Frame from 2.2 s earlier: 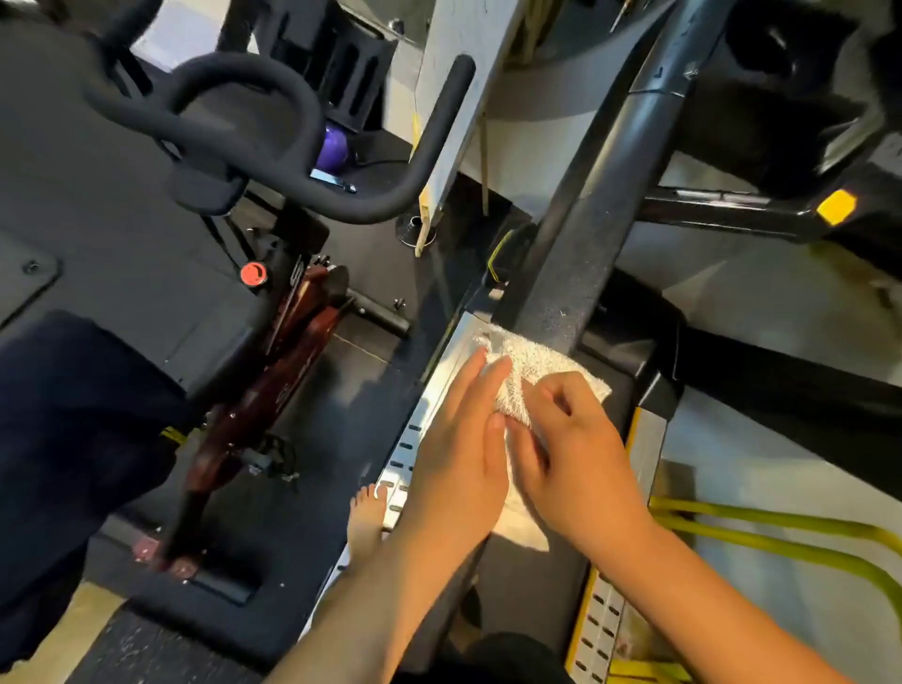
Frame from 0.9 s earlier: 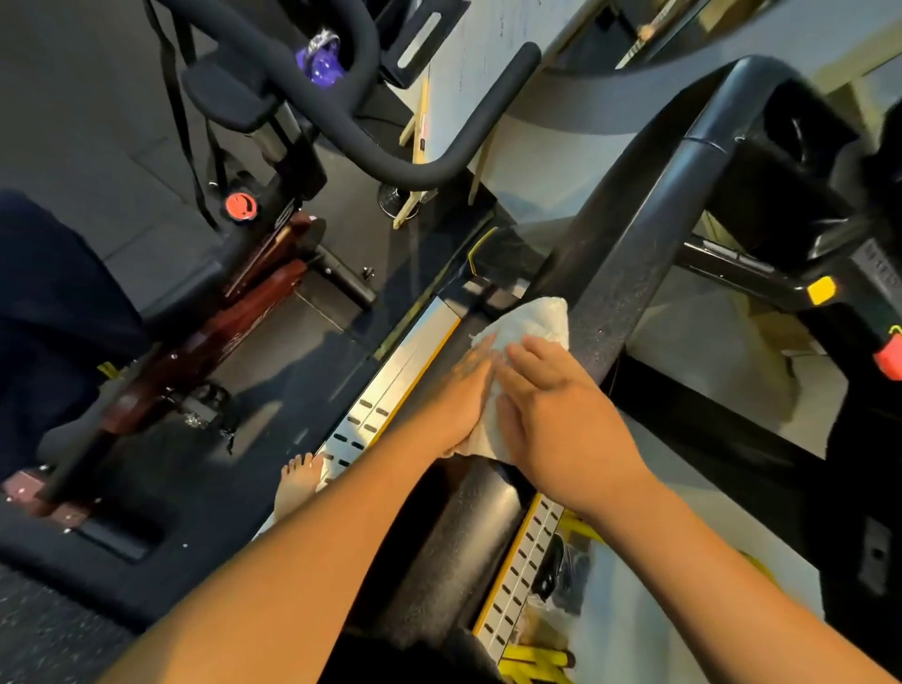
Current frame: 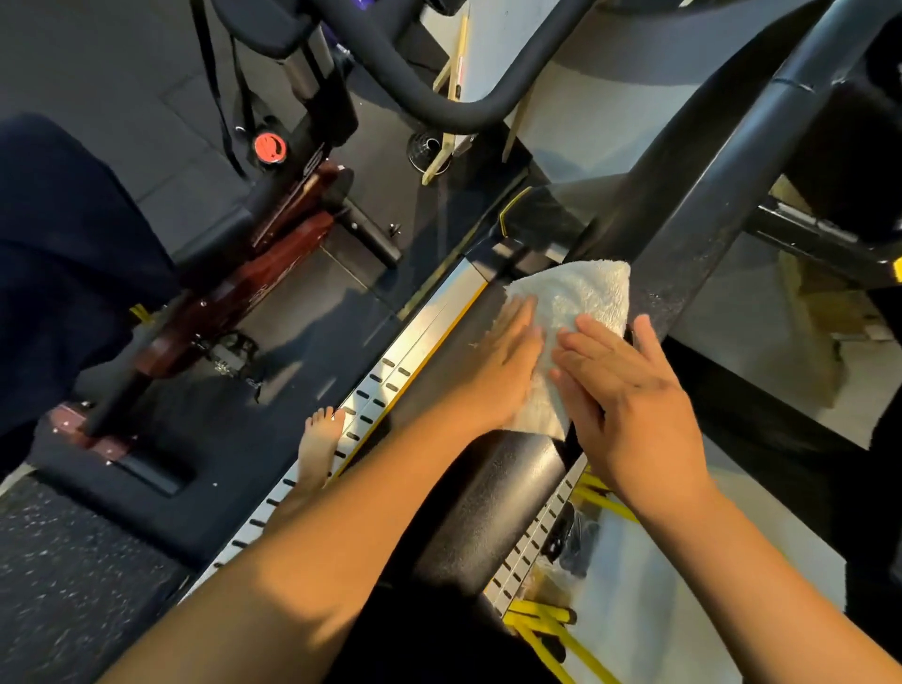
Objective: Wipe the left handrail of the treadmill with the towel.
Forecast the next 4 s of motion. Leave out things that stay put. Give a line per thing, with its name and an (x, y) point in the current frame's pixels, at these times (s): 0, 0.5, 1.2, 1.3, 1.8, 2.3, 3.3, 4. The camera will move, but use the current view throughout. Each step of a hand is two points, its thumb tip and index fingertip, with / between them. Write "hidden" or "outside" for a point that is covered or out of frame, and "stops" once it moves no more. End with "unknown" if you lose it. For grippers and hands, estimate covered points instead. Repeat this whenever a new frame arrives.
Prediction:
small white towel: (561, 331) (580, 347) (554, 320) (539, 316) (569, 326) (605, 338) (628, 339) (642, 393)
left hand: (535, 324)/(532, 293) (607, 404)/(605, 324) (557, 335)/(543, 318) (557, 345)/(528, 329) (598, 368)/(565, 305) (609, 396)/(630, 310) (616, 410)/(642, 356) (588, 472)/(627, 419)
right hand: (560, 372)/(555, 349) (627, 433)/(618, 413) (603, 379)/(589, 346) (589, 369)/(566, 333) (630, 369)/(611, 371) (647, 385)/(628, 368) (671, 345)/(640, 361) (610, 435)/(638, 396)

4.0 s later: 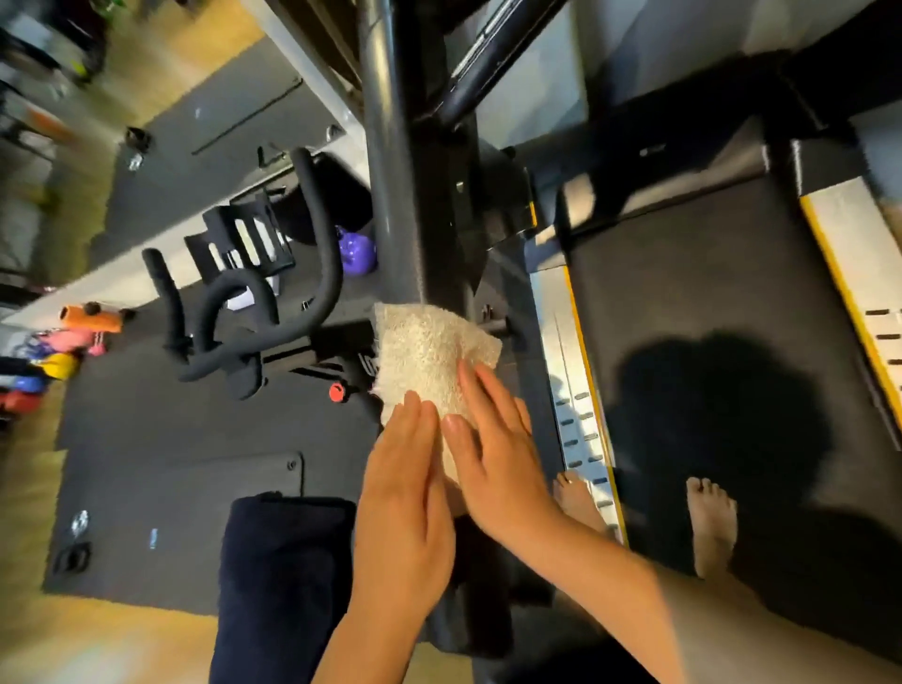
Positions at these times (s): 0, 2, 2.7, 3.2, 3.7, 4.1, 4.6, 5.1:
small white towel: (430, 367) (477, 339) (491, 390) (503, 432) (457, 343) (447, 296) (415, 269) (385, 296)
left hand: (426, 466)/(426, 400) (489, 406)/(446, 339) (486, 404)/(441, 338) (481, 395)/(434, 337) (459, 394)/(404, 340) (459, 397)/(404, 343) (414, 393)/(382, 352) (400, 422)/(404, 387)
right hand: (451, 411)/(459, 355) (486, 345)/(456, 356) unknown

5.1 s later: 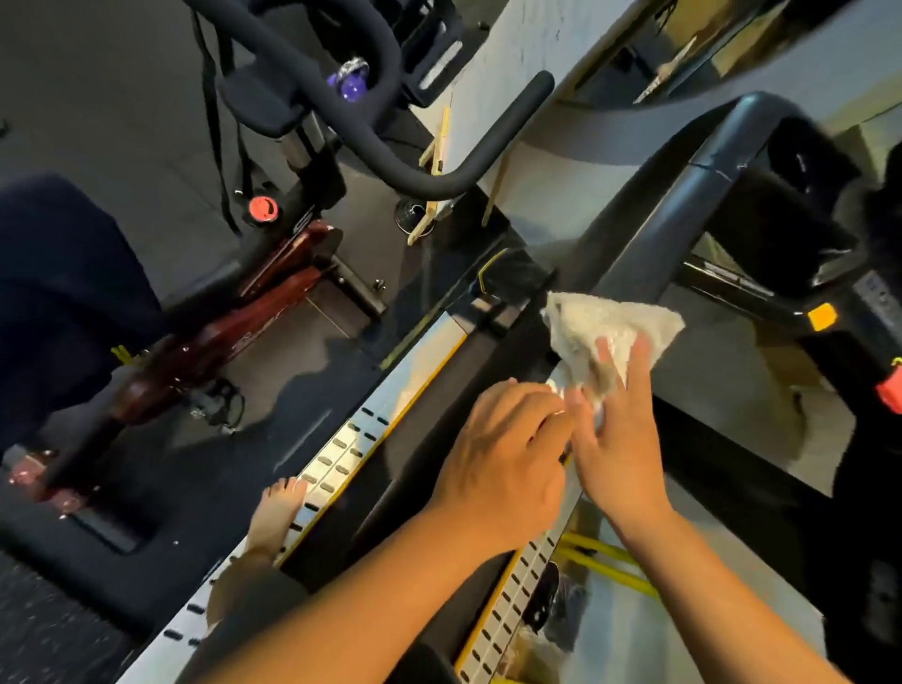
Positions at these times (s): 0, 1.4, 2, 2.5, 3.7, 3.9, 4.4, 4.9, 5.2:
small white towel: (606, 341) (519, 338) (553, 292) (559, 342) (646, 302) (621, 331) (620, 339) (601, 375) (588, 388)
left hand: (543, 442)/(562, 418) (529, 486)/(529, 412) (518, 456)/(525, 419) (544, 486)/(528, 399) (565, 437)/(577, 333) (588, 427)/(588, 341) (563, 432)/(606, 354) (589, 424)/(620, 348) (605, 392)/(617, 323)
right hand: (575, 387)/(594, 340) (480, 353)/(483, 342) (540, 298)/(544, 300) (577, 363)/(560, 352) (629, 292)/(667, 301) (574, 336)/(627, 342) (605, 341)/(607, 342) (631, 347)/(577, 331) (594, 370)/(551, 351)

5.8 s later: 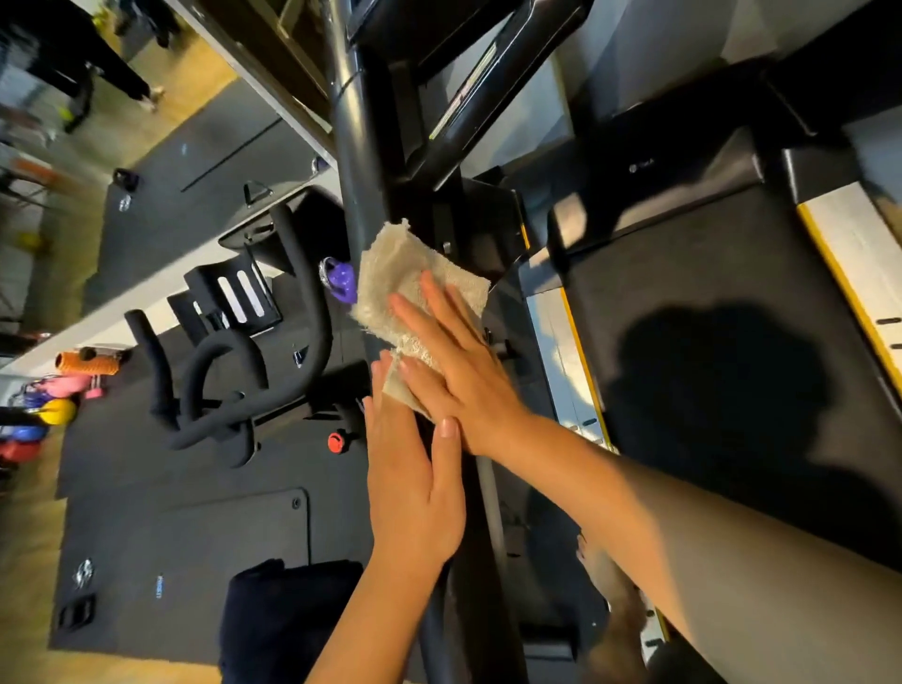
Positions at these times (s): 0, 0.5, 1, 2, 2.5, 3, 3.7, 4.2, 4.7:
small white towel: (416, 303) (458, 307) (471, 334) (438, 230) (454, 218) (449, 286) (357, 282) (360, 300) (360, 318)
left hand: (441, 409)/(400, 354) (435, 416)/(396, 356) (468, 432)/(403, 350) (463, 439)/(404, 347) (460, 437)/(404, 348) (462, 445)/(402, 350) (451, 441)/(401, 355) (416, 405)/(344, 370) (385, 390)/(384, 406)
right hand: (405, 354)/(396, 293) (441, 333)/(446, 305) (457, 353)/(455, 320) (424, 234)/(421, 207) (459, 234)/(443, 240) (438, 299)/(428, 306) (372, 313)/(364, 303) (367, 349)/(360, 332) (366, 353)/(368, 344)

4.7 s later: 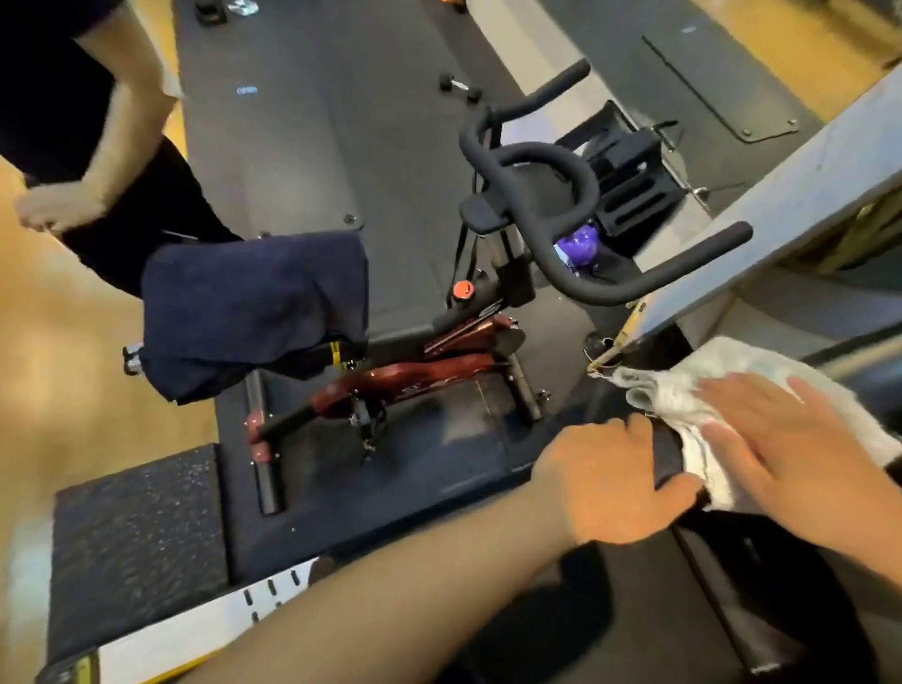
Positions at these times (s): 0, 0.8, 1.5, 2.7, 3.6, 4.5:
small white towel: (740, 409) (712, 384) (722, 377) (757, 370) outside outside
left hand: (706, 471)/(631, 428) (710, 473)/(643, 412) (714, 476)/(658, 405) (716, 478)/(655, 407) (804, 479)/(748, 405) (828, 479)/(757, 404)
right hand: (709, 424)/(686, 400) (662, 381)/(672, 390) (673, 385)/(687, 385) (746, 374)/(732, 371) (901, 352)/(870, 351) (887, 354)/(878, 335)

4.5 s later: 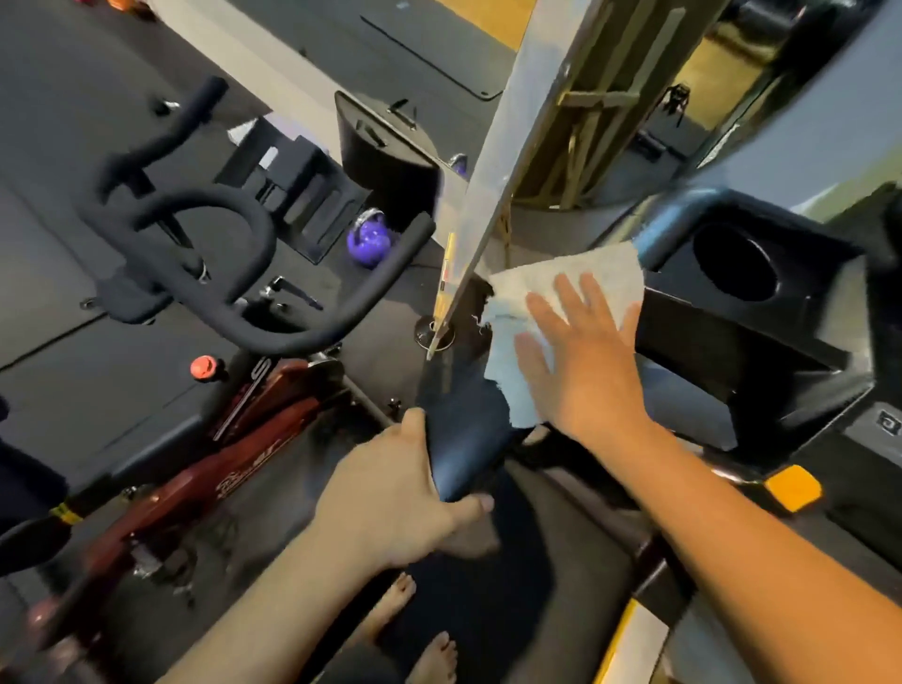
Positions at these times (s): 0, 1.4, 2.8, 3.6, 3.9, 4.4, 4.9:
small white towel: (561, 322) (457, 358) (544, 325) (532, 440) (525, 458) (531, 453) (667, 367)
left hand: (497, 502)/(439, 433) (481, 470)/(427, 364) (478, 441)/(444, 380) (531, 356)/(516, 379) (531, 364)/(497, 355) (567, 481)/(550, 385) (549, 456)/(545, 382)
right hand: (521, 337)/(526, 309) (421, 383)/(434, 394) (558, 355)/(539, 334) (513, 472)/(509, 460) (492, 486)/(516, 441) (478, 485)/(522, 439) (631, 432)/(624, 379)

